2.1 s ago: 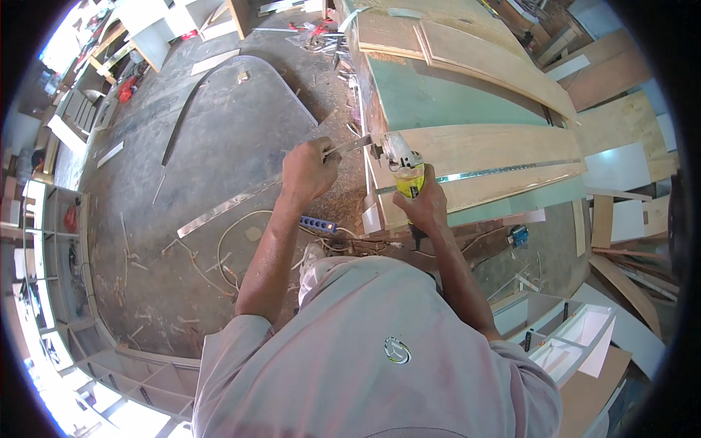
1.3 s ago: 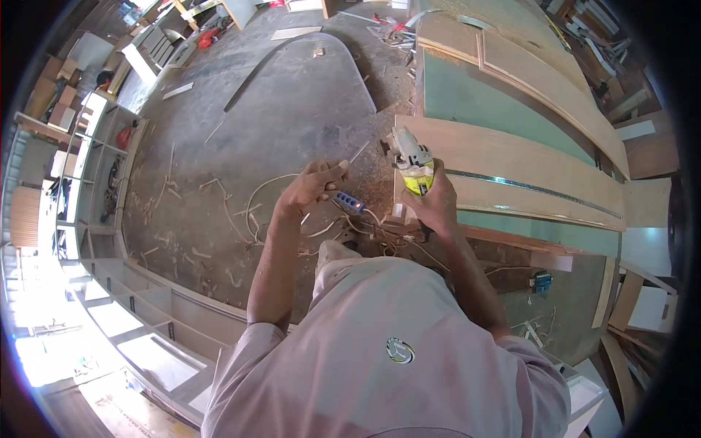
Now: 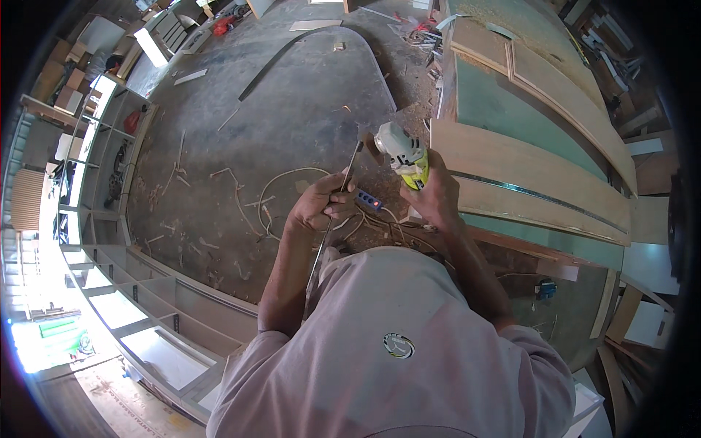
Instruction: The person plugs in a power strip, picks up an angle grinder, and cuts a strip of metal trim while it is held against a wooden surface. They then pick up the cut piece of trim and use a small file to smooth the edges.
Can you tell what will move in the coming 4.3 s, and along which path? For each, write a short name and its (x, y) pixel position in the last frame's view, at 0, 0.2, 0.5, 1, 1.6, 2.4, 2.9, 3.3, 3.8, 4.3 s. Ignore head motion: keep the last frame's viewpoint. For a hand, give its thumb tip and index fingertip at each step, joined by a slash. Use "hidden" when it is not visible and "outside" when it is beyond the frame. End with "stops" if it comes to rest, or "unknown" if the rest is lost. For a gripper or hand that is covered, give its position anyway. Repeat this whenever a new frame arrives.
yellow-green angle grinder: (409, 164) (405, 165) (400, 165) (401, 165) (406, 162) (409, 163) (408, 163) (405, 164) (402, 175) (401, 177)
short shiny metal trim strip: (330, 224) (322, 224) (321, 224) (328, 217) (328, 217) (322, 216) (317, 213) (317, 210) (309, 208) (311, 212)
left hand: (344, 174)/(350, 186) (337, 173)/(342, 186) (331, 174)/(337, 190) (334, 176)/(339, 193) (342, 177)/(351, 193) (335, 175)/(343, 195) (328, 174)/(336, 196) (331, 176)/(335, 199) (332, 175)/(331, 195) (337, 183)/(331, 205)
right hand: (406, 181)/(421, 153) (402, 183)/(418, 152) (399, 185)/(414, 155) (400, 184)/(415, 151) (410, 183)/(423, 149) (413, 184)/(425, 151) (412, 184)/(424, 153) (409, 183)/(420, 152) (406, 199)/(411, 164) (404, 199)/(410, 168)

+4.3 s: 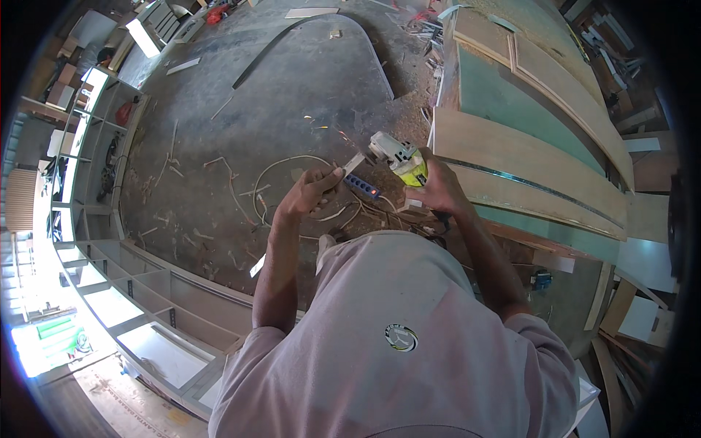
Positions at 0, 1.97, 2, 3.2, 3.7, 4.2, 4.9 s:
yellow-green angle grinder: (406, 165) (396, 164) (396, 164) (395, 164) (393, 165) (391, 166) (378, 165)
short shiny metal trim strip: (314, 201) (325, 216) (326, 216) (298, 205) (304, 198) (306, 205) (309, 218)
left hand: (341, 170)/(334, 194) (333, 182)/(326, 200) (333, 182)/(326, 199) (324, 169)/(318, 190) (323, 168)/(318, 192) (312, 178)/(309, 199) (315, 189)/(308, 205)
right hand: (410, 188)/(416, 156) (399, 185)/(413, 151) (398, 185)/(412, 151) (401, 184)/(405, 148) (396, 186)/(401, 151) (395, 188)/(398, 153) (382, 185)/(390, 149)

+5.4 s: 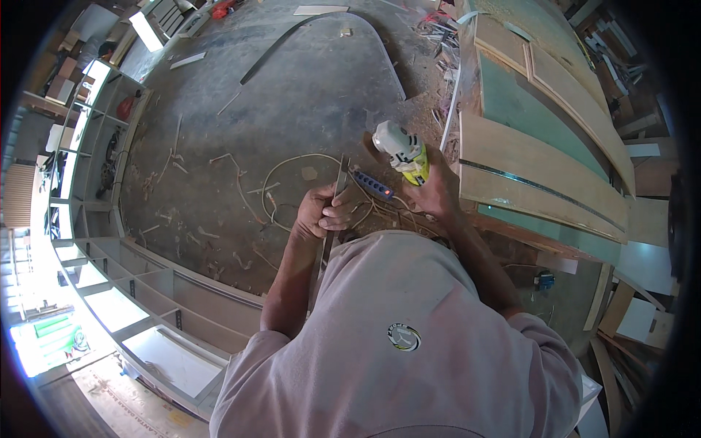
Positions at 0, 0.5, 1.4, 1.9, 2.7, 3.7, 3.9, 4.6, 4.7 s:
yellow-green angle grinder: (409, 160) (401, 164) (403, 172) (411, 162) (458, 156) (512, 134) (510, 120) (521, 113) (519, 113)
short shiny metal trim strip: (332, 219) (326, 211) (306, 204) (306, 195) (390, 206) (451, 204) (401, 236) (344, 231) (355, 246)
left hand: (339, 184)/(333, 202) (337, 181)/(330, 198) (327, 176)/(319, 196) (316, 166)/(316, 191) (410, 188)/(415, 199) (464, 168)/(470, 188) (383, 181)/(405, 193) (304, 202)/(339, 205) (311, 209)/(345, 212)
right hand: (409, 181)/(421, 149) (406, 182)/(413, 146) (406, 191)/(412, 157) (407, 187)/(418, 154) (459, 145)/(452, 145) (515, 126)/(502, 126) (520, 110)/(505, 107) (527, 102)/(519, 100) (523, 99)/(515, 99)

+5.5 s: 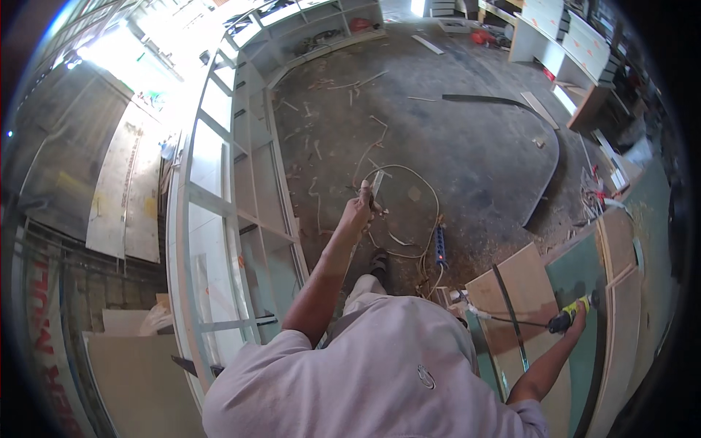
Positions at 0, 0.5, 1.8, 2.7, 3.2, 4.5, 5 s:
short shiny metal trim strip: (363, 222) (339, 215) (244, 117) (283, 40) (283, 36) outside outside
left hand: (364, 181)/(377, 211) (333, 178)/(349, 201) (213, 120)/(220, 119) (253, 72)/(257, 72) (279, 35)/(279, 33) outside outside
right hand: (579, 300)/(575, 301) (580, 305)/(575, 317) (274, 106)/(268, 114) (288, 35)/(287, 38) (293, 32)/(294, 34) outside outside

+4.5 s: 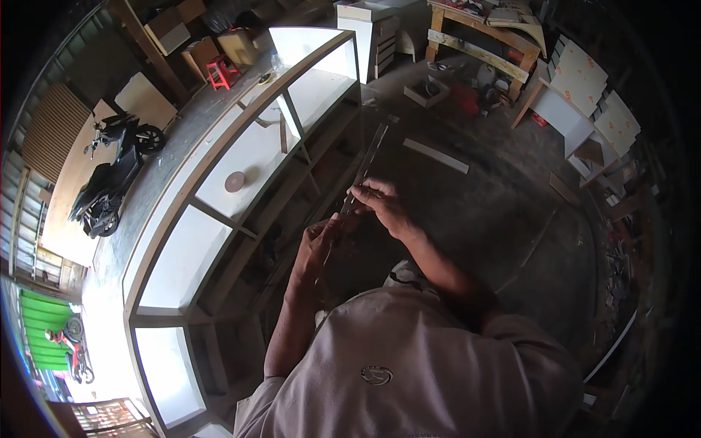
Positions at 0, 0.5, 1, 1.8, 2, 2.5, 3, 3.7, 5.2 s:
short shiny metal trim strip: (348, 203) (336, 126) (336, 71) (327, 71) (324, 71) (319, 71) hidden hidden (348, 57)
left hand: (336, 216)/(351, 226) (329, 136)/(334, 144) (336, 86)/(330, 88) (299, 90)/(300, 92) (298, 88)/(297, 90) (297, 87)/(294, 88) (294, 87)/(296, 87) (295, 87)/(296, 88) (327, 96)/(341, 99)
right hand: (356, 189)/(352, 192) (340, 113)/(335, 116) (347, 66)/(343, 68) (339, 55)/(333, 57) (339, 56)/(333, 58) (340, 54)/(332, 54) (340, 55)/(334, 54) (338, 55)/(331, 55) (359, 45)/(356, 47)

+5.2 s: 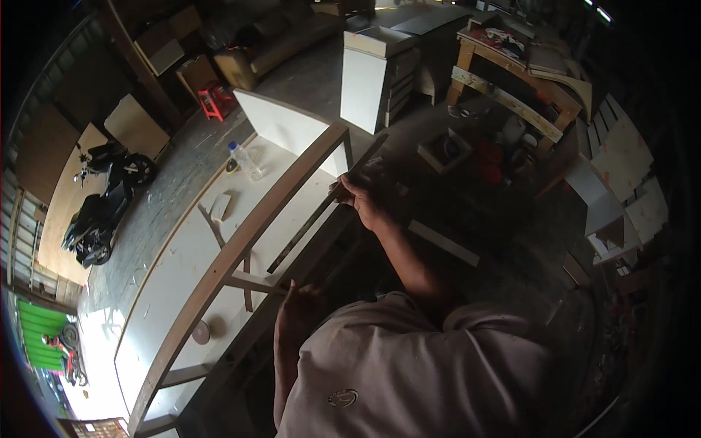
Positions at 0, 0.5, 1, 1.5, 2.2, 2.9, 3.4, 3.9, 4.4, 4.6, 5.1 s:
short shiny metal trim strip: (328, 203) (339, 241) (388, 283) (461, 320) (564, 369) (585, 383) (562, 416) outside outside outside outside
left hand: (290, 283)/(311, 287) (333, 271)/(325, 254) (368, 295)/(375, 287) (445, 318)/(430, 328) (558, 359)/(545, 362) (584, 370)/(579, 368) (565, 408)/(563, 402) outside outside outside outside
right hand: (347, 175)/(343, 177) (341, 230)/(339, 229) (394, 279)/(395, 270) (474, 323)/(474, 312) (573, 377)/(570, 367) (588, 390)/(586, 388) (558, 435)/(555, 433) outside outside outside outside

